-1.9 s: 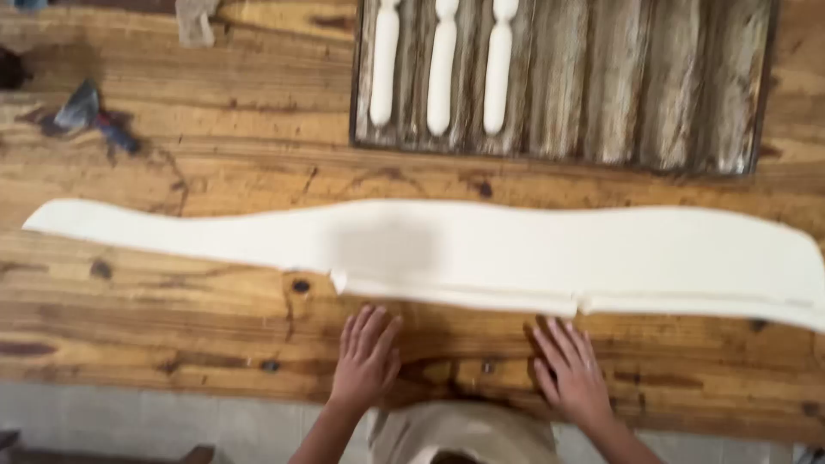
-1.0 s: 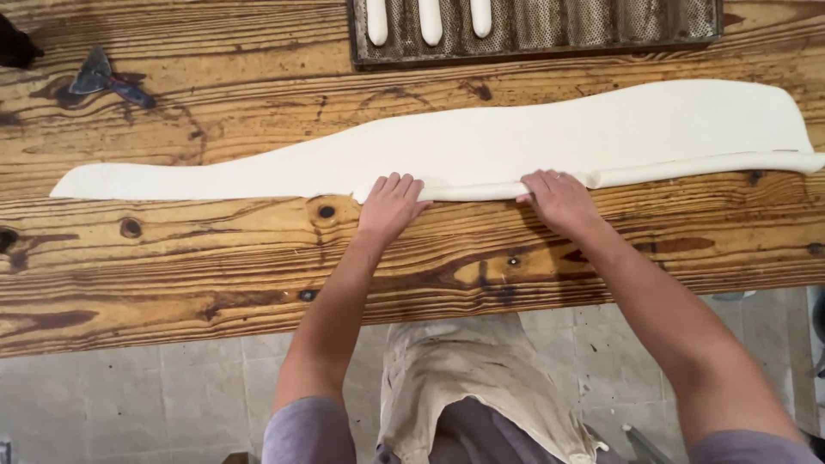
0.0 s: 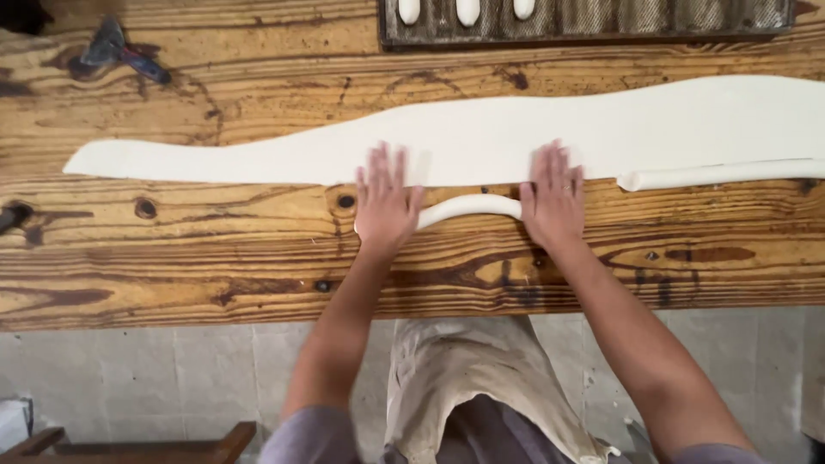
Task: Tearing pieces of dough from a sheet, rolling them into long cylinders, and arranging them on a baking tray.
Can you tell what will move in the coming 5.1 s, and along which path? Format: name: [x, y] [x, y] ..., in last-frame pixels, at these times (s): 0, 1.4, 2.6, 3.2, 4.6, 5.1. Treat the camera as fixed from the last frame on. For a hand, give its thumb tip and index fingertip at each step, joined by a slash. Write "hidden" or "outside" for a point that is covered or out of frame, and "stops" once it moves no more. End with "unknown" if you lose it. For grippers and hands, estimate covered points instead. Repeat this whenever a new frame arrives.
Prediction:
long dough roll: [469, 204] [451, 226] [448, 199] [447, 235] [442, 242] [438, 259]
left hand: [422, 186]/[401, 149] [394, 218]/[380, 179] [360, 129]/[329, 104] [464, 253]/[454, 209] [334, 210]/[307, 178] [350, 252]/[336, 220]
right hand: [520, 184]/[539, 150] [538, 232]/[550, 193] [550, 122]/[582, 81] [480, 248]/[487, 207] [552, 225]/[571, 188] [541, 260]/[546, 230]

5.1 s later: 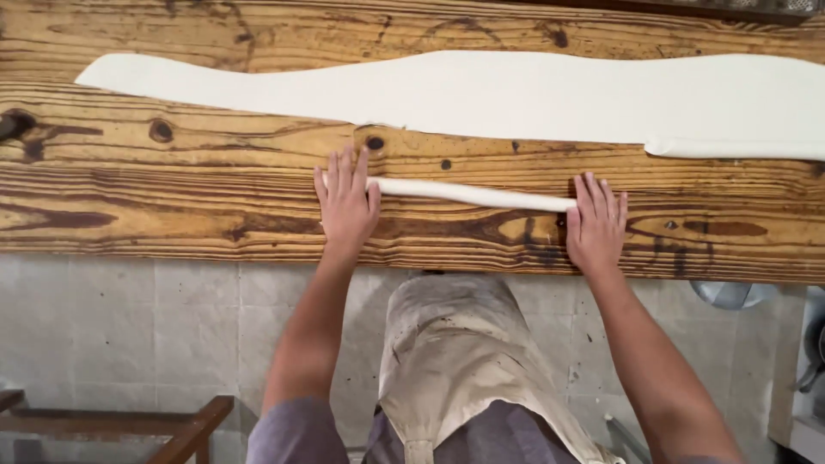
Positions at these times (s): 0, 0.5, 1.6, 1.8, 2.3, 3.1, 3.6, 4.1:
long dough roll: [469, 195] [478, 205] [482, 198] [481, 184] [474, 193] [472, 181] [475, 213] [475, 172]
left hand: [377, 185]/[365, 150] [375, 225]/[358, 194] [358, 146]/[360, 113] [362, 128]/[360, 91] [371, 179]/[378, 151] [361, 130]/[365, 104] [374, 193]/[377, 171] [355, 106]/[357, 85]
right hand: [570, 207]/[576, 178] [612, 237]/[614, 207] [636, 141]/[618, 124] [627, 124]/[613, 109] [622, 168]/[589, 154] [595, 127]/[615, 97] [622, 166]/[616, 146] [595, 113]/[626, 73]

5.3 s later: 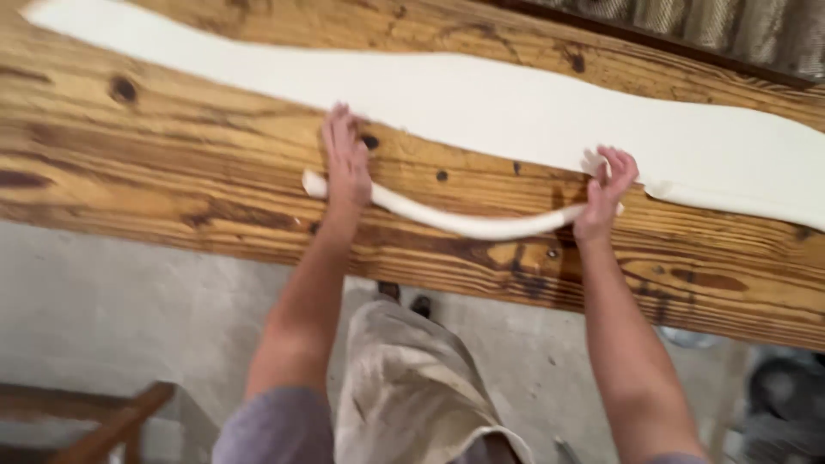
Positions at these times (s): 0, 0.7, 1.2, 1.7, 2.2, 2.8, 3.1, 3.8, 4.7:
long dough roll: [467, 226] [465, 207] [466, 211] stops
dough scrap lump: [314, 184] [325, 164] [325, 164] [348, 204] hidden hidden hidden hidden [318, 242]
small dough end piece: hidden [610, 215] [610, 215] [612, 231] [602, 254] [600, 273] [606, 277] [616, 275] [609, 278]
left hand: [362, 147]/[359, 119] [501, 229]/[507, 208] [424, 256]/[418, 236] [348, 218]/[353, 201] [339, 166]/[323, 135] [338, 234]/[345, 198] [331, 143]/[305, 103] [320, 146]/[292, 110] [366, 262]/[361, 226]
right hand: [594, 180]/[623, 152] [582, 217]/[570, 193] [570, 229]/[563, 201] [605, 232]/[605, 219] [599, 251]/[602, 243] [599, 268]/[603, 260] [604, 273]/[609, 267] [617, 270]/[620, 263] [608, 273]/[614, 265]

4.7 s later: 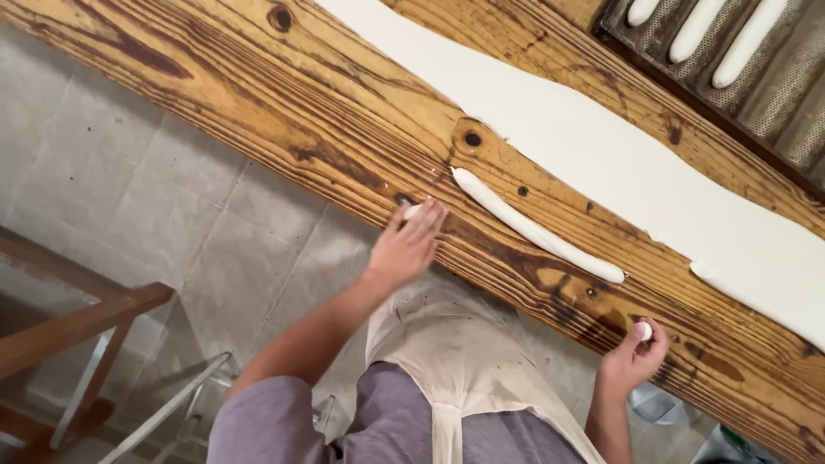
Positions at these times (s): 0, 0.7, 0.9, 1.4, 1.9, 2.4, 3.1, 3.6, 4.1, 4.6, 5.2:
long dough roll: [532, 231] [532, 231] [532, 231] [532, 231] [531, 238] [528, 234] [526, 255] [540, 229] [537, 229] [533, 250] [538, 235]
dough scrap lump: [414, 213] [456, 248] [419, 220] outside stops
left hand: [440, 244]/[445, 211] [451, 230]/[460, 235] [400, 198]/[412, 203] [433, 165]/[446, 152] [469, 249]/[491, 223] [413, 157]/[417, 133] [413, 156]/[421, 138] [424, 159]/[421, 142] [422, 151]/[422, 133] stops
right hand: [645, 327]/[650, 322] [444, 265]/[439, 237] [410, 263]/[414, 222] [527, 310]/[513, 302] [622, 217]/[601, 193] [574, 184]/[551, 174] [550, 245]/[542, 221] [569, 198]/[574, 176] [554, 199]/[581, 176] [559, 231]/[579, 217] [556, 230]/[574, 203]

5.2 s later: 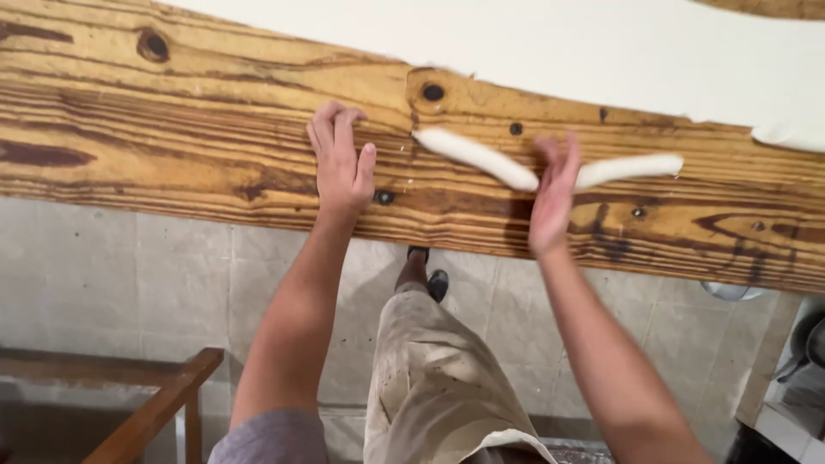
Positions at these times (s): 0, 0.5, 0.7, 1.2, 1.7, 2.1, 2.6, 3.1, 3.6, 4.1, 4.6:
long dough roll: [544, 182] [471, 183] [459, 186] [458, 192] [459, 202] [487, 123] stops
short dough roll: hidden [617, 189] [617, 189] [617, 189] [617, 189] [613, 192] [602, 195] [636, 218] [645, 217] [647, 217] [626, 251]
left hand: [371, 148]/[366, 116] [434, 202]/[438, 160] [443, 189]/[443, 148] [440, 220]/[451, 177] [460, 234]/[466, 188] [466, 83]/[469, 48] [598, 217]/[610, 190] [679, 194]/[687, 158] [684, 217]/[679, 179] [714, 232]/[707, 178] [665, 293]/[674, 257]
right hand: [563, 174]/[575, 130] [515, 193]/[511, 163] [481, 191]/[490, 156] [468, 218]/[476, 179] [463, 219]/[467, 182] [677, 133]/[694, 96] [648, 222]/[657, 199] [714, 197]/[714, 160] [699, 206]/[728, 166] [700, 226]/[710, 184] [686, 284]/[707, 250]

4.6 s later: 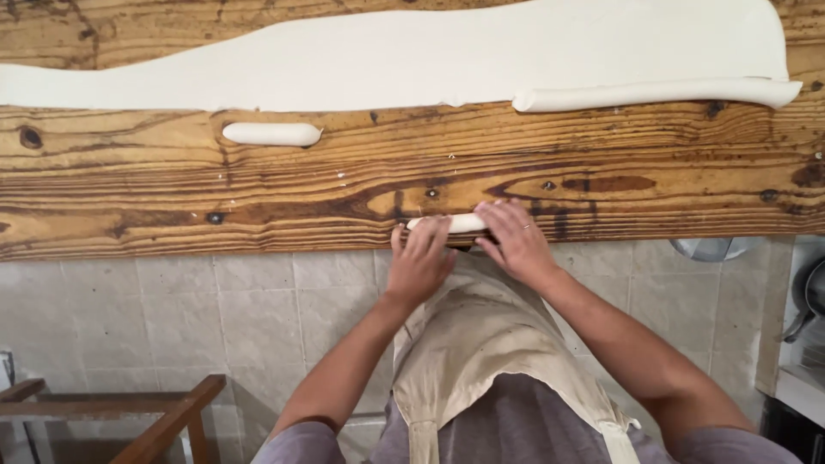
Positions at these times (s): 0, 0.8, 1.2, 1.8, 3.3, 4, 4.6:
long dough roll: [272, 133] [272, 133] [281, 141] [315, 148] outside outside outside
short dough roll: [455, 223] [471, 216] [456, 179] [476, 55] hidden hidden outside
left hand: [457, 253]/[450, 220] [443, 278]/[443, 226] [290, 151]/[281, 115] [321, 126]/[329, 119] outside outside outside
right hand: [472, 242]/[474, 208] [494, 189]/[471, 194] [484, 141]/[456, 146] outside/[485, 3] outside outside unknown

